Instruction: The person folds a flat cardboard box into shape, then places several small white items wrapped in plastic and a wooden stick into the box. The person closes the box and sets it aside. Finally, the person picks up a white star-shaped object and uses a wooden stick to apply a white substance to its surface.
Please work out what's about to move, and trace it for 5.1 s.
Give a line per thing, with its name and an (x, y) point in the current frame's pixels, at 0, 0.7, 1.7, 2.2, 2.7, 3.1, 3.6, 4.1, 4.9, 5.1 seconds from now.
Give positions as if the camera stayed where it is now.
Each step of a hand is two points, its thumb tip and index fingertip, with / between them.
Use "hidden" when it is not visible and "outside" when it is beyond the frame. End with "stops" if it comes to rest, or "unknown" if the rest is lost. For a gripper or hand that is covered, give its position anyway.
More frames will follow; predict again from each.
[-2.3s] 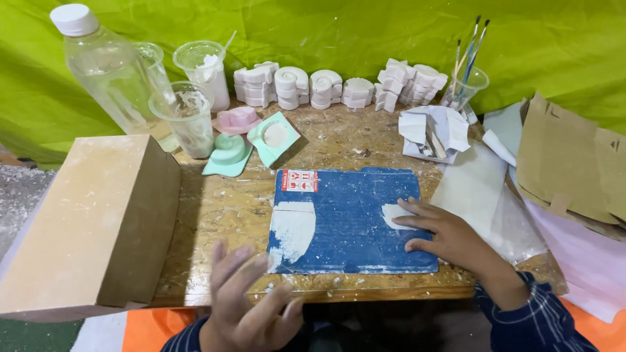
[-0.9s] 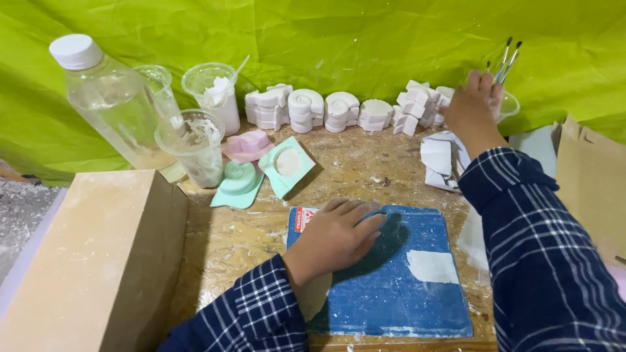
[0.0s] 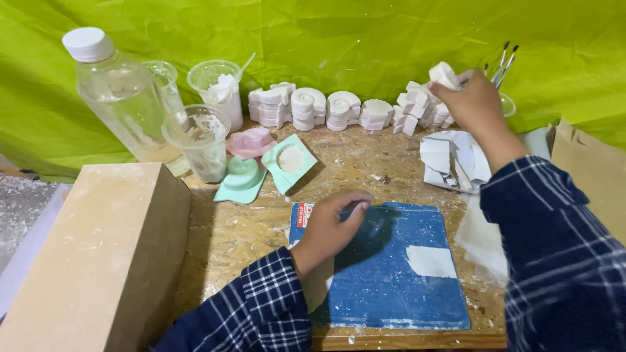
white fish-shaped plaster figure: (444, 75) (364, 220) (333, 186) (375, 231) (367, 229) (370, 230) (358, 223) (354, 213) (372, 209) (373, 212)
folded white paper tray: (453, 162) (459, 153) (377, 233) (395, 246) (389, 250) (390, 250) (382, 244) stops
flat wooden stick: (460, 174) (462, 170) (388, 195) (410, 206) (400, 190) (415, 183) (416, 191) (423, 183) (445, 217) (416, 205)
left hand: (365, 209)/(371, 197) (355, 208)/(367, 207) (334, 193)/(328, 161) (374, 241)/(382, 214) (365, 239)/(379, 214) (368, 238)/(381, 210) (360, 230)/(370, 204) (358, 211)/(363, 180) (378, 248)/(360, 177) (379, 247)/(365, 180)
right hand: (429, 87)/(466, 80) (442, 170)/(438, 163) (403, 225)/(400, 221) (411, 233)/(429, 243) (406, 219)/(411, 225) (418, 212)/(403, 206) (413, 230)/(407, 211) (417, 207)/(406, 181) (430, 214)/(426, 209) (423, 217)/(413, 198)

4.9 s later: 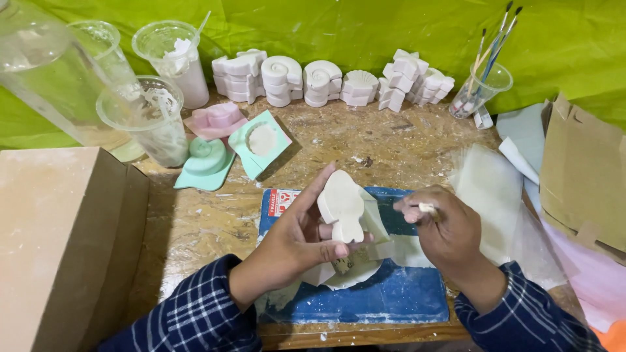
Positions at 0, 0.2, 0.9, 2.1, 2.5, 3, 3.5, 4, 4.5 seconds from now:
flat wooden stick: (426, 208) (396, 194) (365, 214) (365, 222) (366, 219) (364, 224) (365, 228) (366, 226) (370, 217)
left hand: (347, 252)/(332, 166) (348, 251)/(338, 169) (345, 242)/(332, 168) (342, 242)/(331, 167) (343, 238)/(326, 164) (344, 238)/(326, 164) (344, 241)/(329, 165) (346, 255)/(337, 170) (345, 256)/(339, 171)
right hand: (411, 206)/(406, 201) (402, 209)/(393, 187) (382, 227)/(379, 212) (379, 233)/(375, 219) (376, 233)/(374, 222) (376, 236)/(373, 223) (378, 234)/(374, 224) (380, 233)/(377, 219) (381, 228)/(381, 216)

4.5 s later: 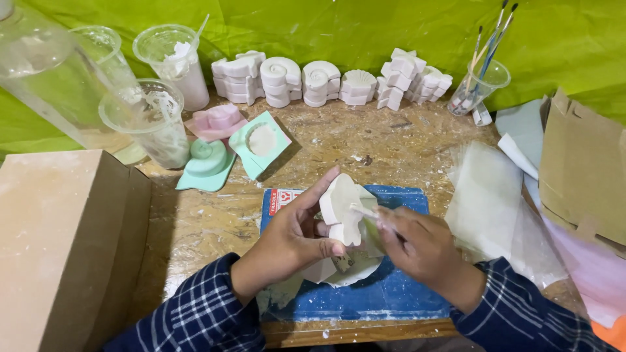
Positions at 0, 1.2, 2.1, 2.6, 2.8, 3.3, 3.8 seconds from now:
white fish-shaped plaster figure: (342, 208) (344, 213) (352, 222) stops
left hand: (345, 252)/(339, 170) (348, 256)/(343, 174) (353, 266)/(353, 183) stops

